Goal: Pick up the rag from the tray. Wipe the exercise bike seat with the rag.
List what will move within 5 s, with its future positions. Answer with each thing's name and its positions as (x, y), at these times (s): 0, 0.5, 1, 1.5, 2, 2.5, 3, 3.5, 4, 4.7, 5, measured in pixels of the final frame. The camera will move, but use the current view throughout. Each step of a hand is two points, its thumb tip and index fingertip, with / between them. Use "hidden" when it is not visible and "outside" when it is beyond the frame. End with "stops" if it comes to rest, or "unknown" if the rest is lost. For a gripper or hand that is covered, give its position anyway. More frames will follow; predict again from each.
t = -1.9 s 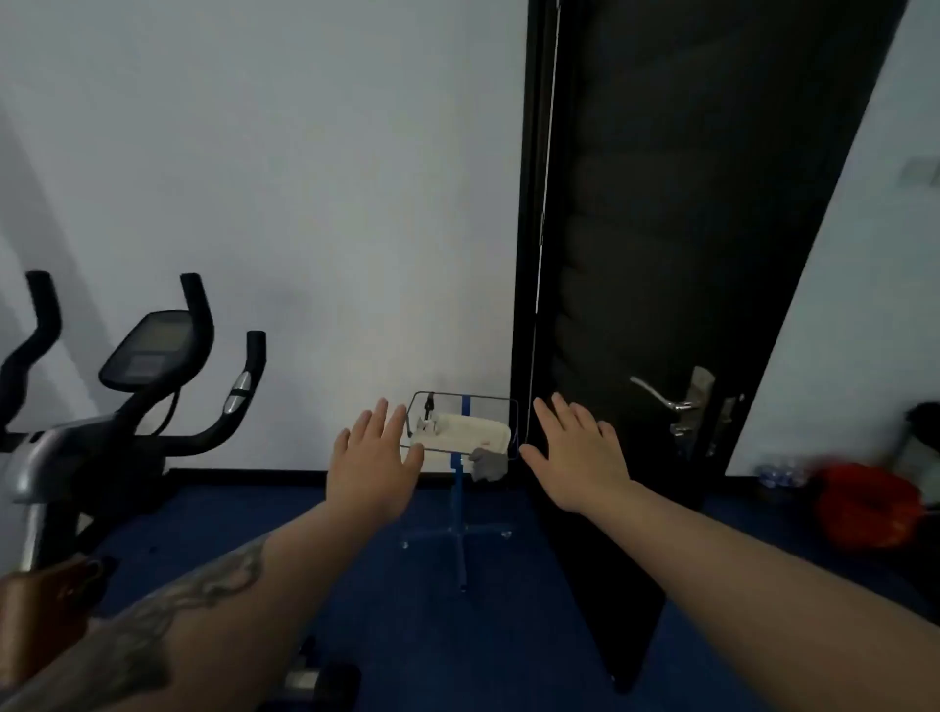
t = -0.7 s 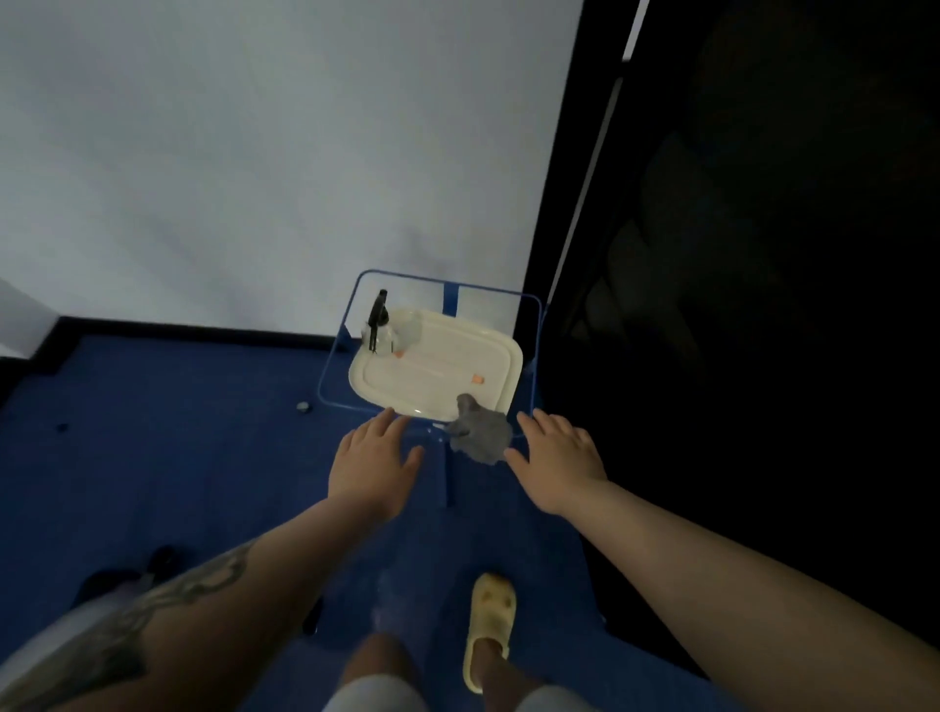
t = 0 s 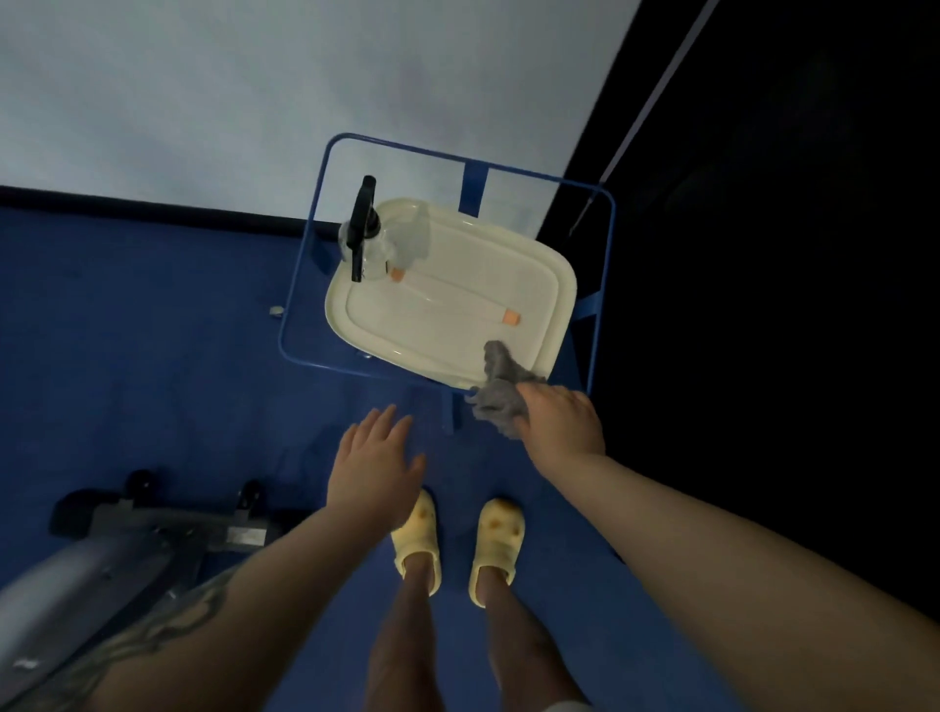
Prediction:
gray cloth rag: (502, 393) (498, 376) (271, 252) hidden hidden hidden hidden hidden hidden hidden hidden
left hand: (421, 446)/(407, 404) (363, 423)/(352, 372) outside unknown
right hand: (522, 407)/(521, 392) (524, 374)/(530, 374) (292, 261)/(302, 236) unknown

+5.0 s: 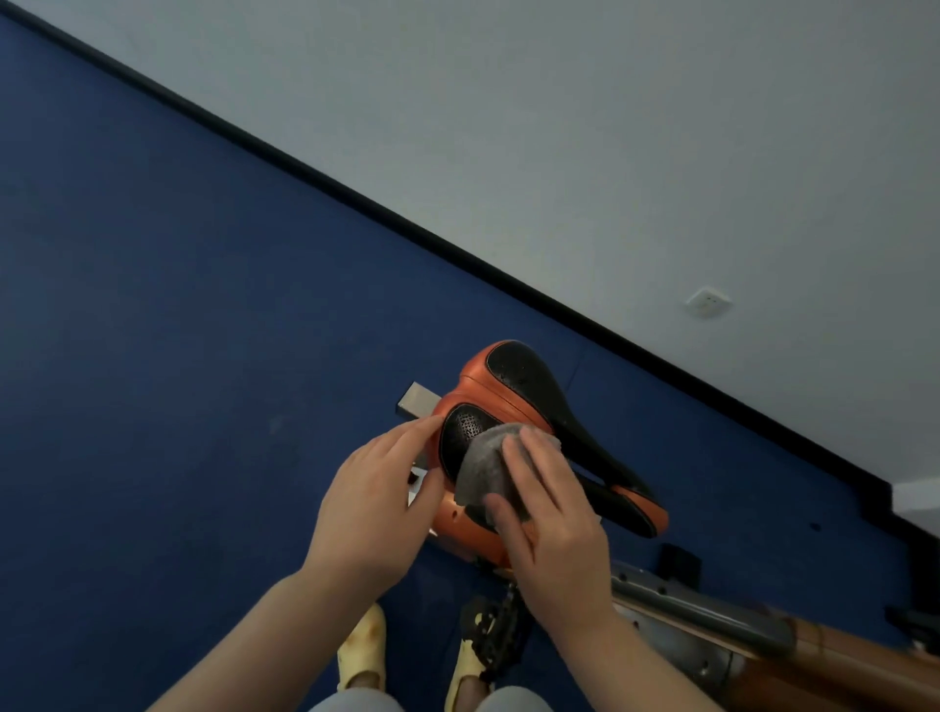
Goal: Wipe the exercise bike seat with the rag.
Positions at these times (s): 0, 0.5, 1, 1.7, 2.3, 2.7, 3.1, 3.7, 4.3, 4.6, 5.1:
gray cloth rag: (489, 464) (466, 446) (452, 432) (570, 488) (636, 500) (619, 495) (564, 474) (460, 415) (547, 475) (607, 481) (564, 446)
left hand: (443, 464)/(450, 410) (436, 459)/(450, 414) (460, 461)/(458, 405) (525, 462)/(505, 399) (537, 464)/(507, 394) (504, 401)/(490, 353) (477, 439)/(471, 384) (467, 448)/(450, 393) (503, 457)/(457, 394) (506, 415)/(486, 363) (505, 406)/(486, 364)
right hand: (499, 485)/(512, 439) (479, 460)/(477, 421) (464, 434)/(465, 398) (582, 510)/(585, 465) (645, 521)/(661, 481) (625, 518)/(636, 471) (564, 500)/(566, 461) (457, 445)/(451, 400) (560, 504)/(554, 456) (619, 486)/(624, 447) (575, 446)/(571, 409)

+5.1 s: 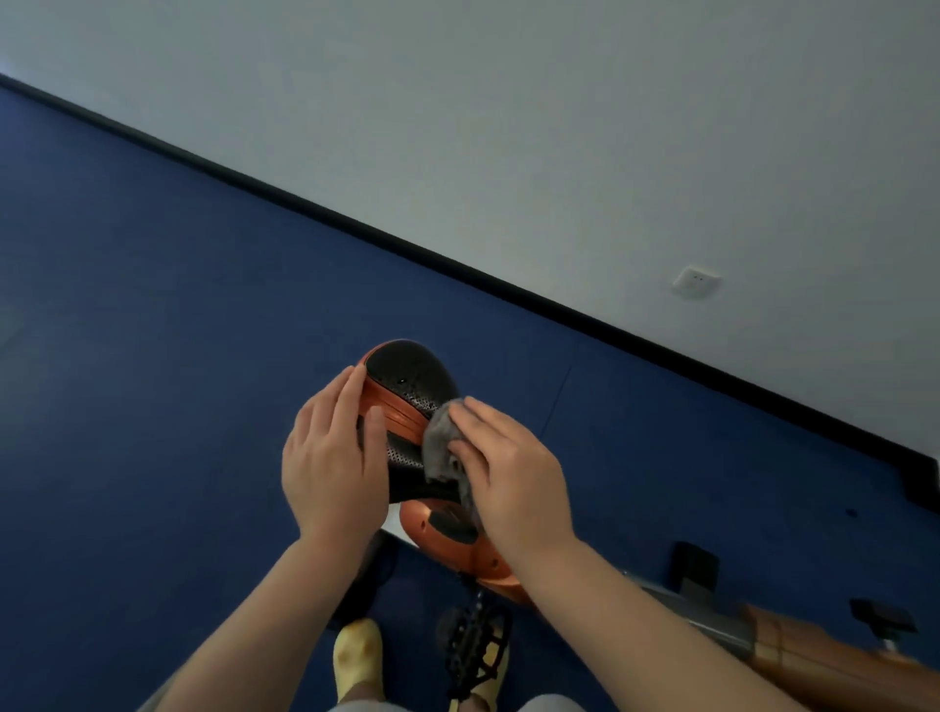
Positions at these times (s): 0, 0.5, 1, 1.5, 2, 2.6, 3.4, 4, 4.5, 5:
gray cloth rag: (445, 445) (427, 416) (420, 401) (413, 396) (412, 398) (393, 364) (488, 470) (441, 424) (393, 384) (365, 368)
left hand: (372, 407)/(360, 366) (373, 408)/(360, 364) (363, 399)/(363, 360) (361, 398)/(361, 358) (355, 398)/(356, 357) (359, 395)/(361, 355) (371, 400)/(370, 357) (370, 400)/(369, 357) (363, 407)/(358, 354) (361, 407)/(352, 351)
right hand: (455, 444)/(454, 405) (432, 407)/(432, 377) (425, 406)/(427, 373) (418, 407)/(413, 374) (416, 403)/(416, 373) (398, 360)/(403, 340) (499, 473)/(497, 440) (447, 419)/(448, 391) (396, 387)/(398, 360) (368, 354)/(358, 336)

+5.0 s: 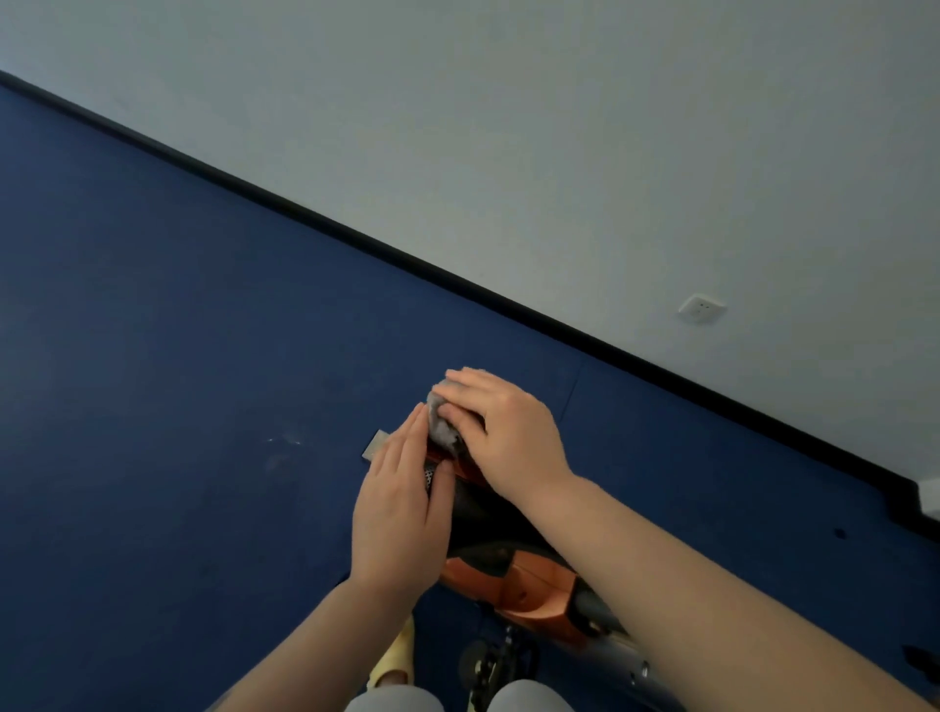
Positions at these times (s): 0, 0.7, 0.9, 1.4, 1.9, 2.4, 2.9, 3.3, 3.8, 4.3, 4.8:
gray cloth rag: (442, 417) (512, 439) (510, 430) (521, 438) (535, 460) (590, 497) (642, 538) (640, 551) (608, 560) (539, 546) (465, 539)
left hand: (444, 459)/(431, 400) (445, 464)/(447, 403) (457, 440)/(471, 394) (483, 446)/(487, 403) (501, 471)/(516, 425) (503, 463)/(528, 431) (496, 454)/(527, 427) (495, 454)/(526, 426) (491, 448)/(524, 428) (505, 456)/(534, 455) (508, 457)/(535, 458)
right hand: (448, 404)/(433, 383) (501, 413)/(492, 390) (495, 389)/(483, 380) (515, 395)/(492, 396) (530, 435)/(521, 445) (598, 486)/(582, 504) (652, 546)/(680, 534) (647, 557)/(686, 562) (617, 561)/(666, 593) (544, 540)/(555, 527) (471, 534)/(492, 530)

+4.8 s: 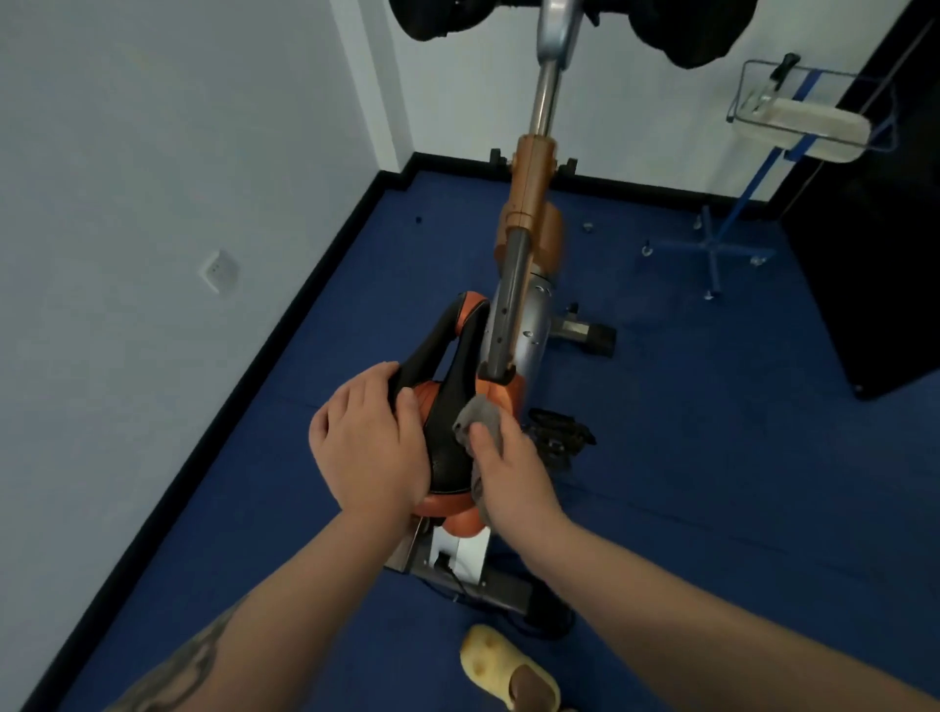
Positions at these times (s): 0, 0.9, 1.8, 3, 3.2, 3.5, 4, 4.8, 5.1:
gray cloth rag: (476, 426) (479, 456) (478, 477) (406, 475) (366, 451) (338, 446) (369, 459) (330, 449) (414, 469)
left hand: (401, 389)/(399, 368) (407, 395)/(397, 363) (424, 390)/(464, 379) (445, 392)/(487, 389) (454, 394)/(491, 380) (422, 400)/(476, 389) (426, 399)/(472, 395) (417, 397)/(467, 399) (418, 397)/(468, 399)
right hand: (472, 417)/(464, 405) (488, 446)/(497, 444) (487, 476)/(482, 460) (392, 473)/(457, 510) (353, 458)/(416, 499) (321, 448)/(380, 487) (365, 466)/(421, 503) (320, 450)/(368, 490) (399, 474)/(457, 518)

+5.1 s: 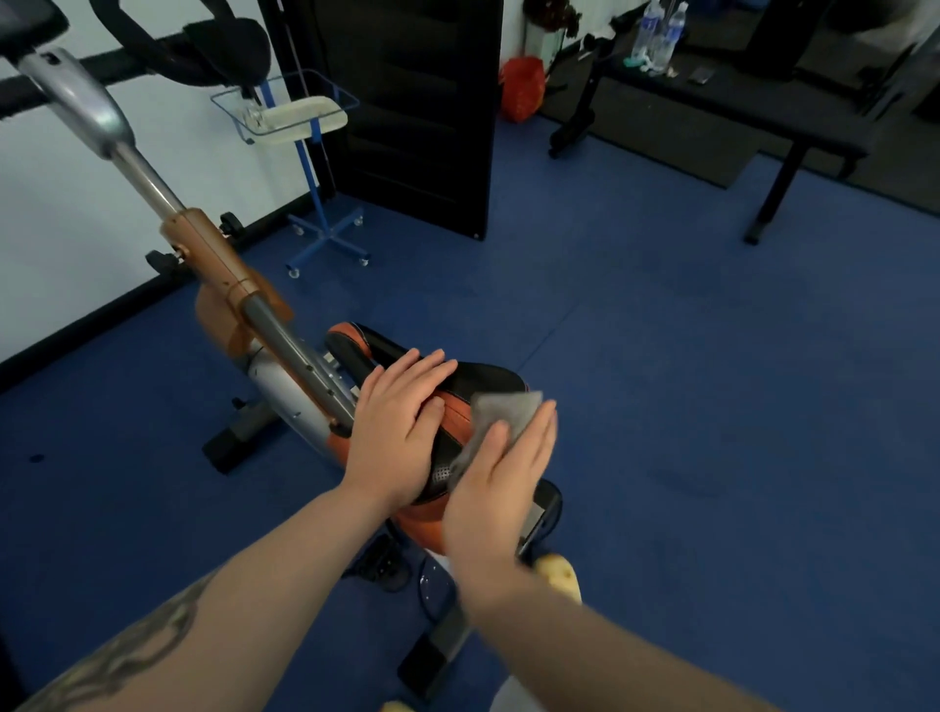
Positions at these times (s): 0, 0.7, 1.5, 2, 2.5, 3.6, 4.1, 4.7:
gray cloth rag: (498, 420) (492, 434) (514, 399) (492, 395) (469, 387) (400, 374) (329, 378) (389, 472)
left hand: (434, 393)/(454, 357) (435, 392)/(455, 355) (429, 393)/(394, 375) (446, 390)/(389, 381) (431, 388)/(361, 395) (424, 386)/(370, 400) (381, 472)/(360, 468) (444, 442)/(415, 506)
right hand: (504, 426)/(550, 400) (499, 430)/(543, 405) (509, 370)/(504, 387) (473, 355)/(471, 380) (446, 350)/(449, 376) (378, 349)/(380, 373) (302, 357)/(319, 369) (380, 477)/(376, 497)

